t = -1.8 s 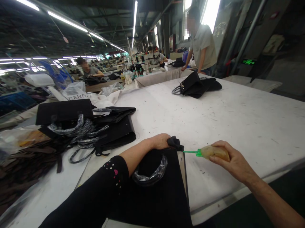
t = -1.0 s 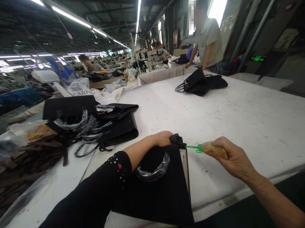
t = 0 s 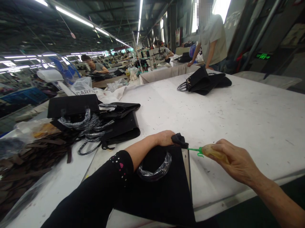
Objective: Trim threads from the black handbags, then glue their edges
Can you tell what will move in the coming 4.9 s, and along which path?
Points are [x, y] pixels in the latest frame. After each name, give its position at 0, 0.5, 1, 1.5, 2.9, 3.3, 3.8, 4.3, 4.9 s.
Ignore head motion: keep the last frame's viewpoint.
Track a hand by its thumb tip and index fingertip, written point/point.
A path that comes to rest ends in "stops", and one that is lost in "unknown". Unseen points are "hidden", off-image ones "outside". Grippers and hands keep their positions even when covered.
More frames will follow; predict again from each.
glue bottle with green nozzle: [213, 153] [213, 152] [214, 152] [215, 154] [216, 151] [217, 154] [218, 160] [219, 163] [222, 176]
right hand: [209, 155]/[207, 150] [209, 154]/[208, 149] [210, 153]/[212, 151] [211, 155]/[211, 153] [214, 152]/[214, 149] [214, 155]/[214, 153] [216, 162]/[215, 159] [217, 165]/[216, 161] [218, 175]/[216, 172]

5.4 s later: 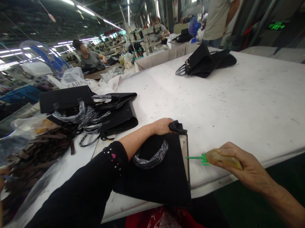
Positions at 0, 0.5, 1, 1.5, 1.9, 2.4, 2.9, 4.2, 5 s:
black handbag with plastic-wrapped handles: [154, 168] [155, 169] [154, 169] [153, 167] [152, 166] [153, 167] [152, 153] [148, 154] [148, 156]
glue bottle with green nozzle: [220, 159] [221, 162] [222, 175] [224, 180] [219, 159] [222, 174] [222, 165] [214, 155] [215, 155]
black cloth: [176, 127] [176, 126] [176, 127] [175, 126] [175, 126] [175, 127] [168, 117] [168, 133] [164, 137]
left hand: [177, 134]/[175, 132] [177, 134]/[175, 132] [177, 134]/[175, 132] [178, 134]/[176, 132] [178, 134]/[175, 132] [176, 135]/[175, 132] [170, 127]/[167, 124] [162, 130]/[170, 129] [160, 134]/[170, 130]
right hand: [220, 164]/[215, 157] [220, 165]/[215, 158] [222, 178]/[214, 170] [223, 183]/[218, 175] [219, 163]/[215, 156] [221, 176]/[216, 169] [221, 168]/[213, 160] [210, 158]/[208, 150] [209, 155]/[209, 152]

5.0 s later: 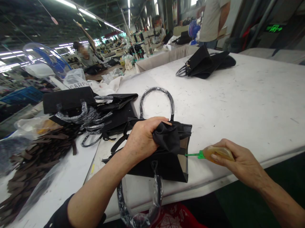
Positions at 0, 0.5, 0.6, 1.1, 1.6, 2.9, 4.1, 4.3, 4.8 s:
black handbag with plastic-wrapped handles: [151, 154] [151, 153] [151, 152] [153, 152] [153, 154] [152, 156] [151, 160] stops
glue bottle with green nozzle: [216, 154] [215, 154] [215, 152] [215, 154] [219, 160] [218, 165] [219, 163] [219, 168] [220, 171]
black cloth: [166, 136] [165, 135] [165, 133] [168, 133] [168, 135] [167, 137] [164, 148] [163, 148] [160, 153]
left hand: [162, 133]/[172, 129] [161, 133]/[169, 129] [161, 132]/[170, 128] [163, 131]/[171, 126] [165, 133]/[172, 128] [165, 134]/[171, 131] [164, 141]/[170, 137] [164, 142]/[170, 138] [162, 147]/[167, 142]
right hand: [210, 153]/[209, 151] [210, 155]/[209, 152] [210, 154]/[208, 149] [208, 154]/[208, 152] [214, 158]/[212, 156] [215, 165]/[212, 161] [218, 167]/[214, 161] [218, 170]/[213, 164] [217, 173]/[212, 164]

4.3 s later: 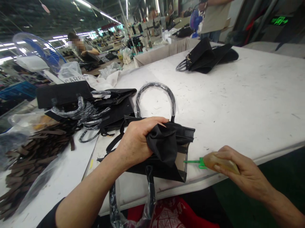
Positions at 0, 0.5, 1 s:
glue bottle with green nozzle: [219, 163] [220, 167] [219, 170]
black cloth: [163, 143] [159, 148] [157, 153]
left hand: [164, 137]/[169, 132] [162, 142]/[166, 137] [159, 145]/[165, 139]

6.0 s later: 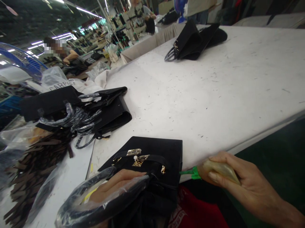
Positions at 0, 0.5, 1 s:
glue bottle with green nozzle: [215, 172] [216, 168] [215, 165]
right hand: [214, 175]/[209, 172] [213, 167]/[209, 163] [208, 169]/[208, 166]

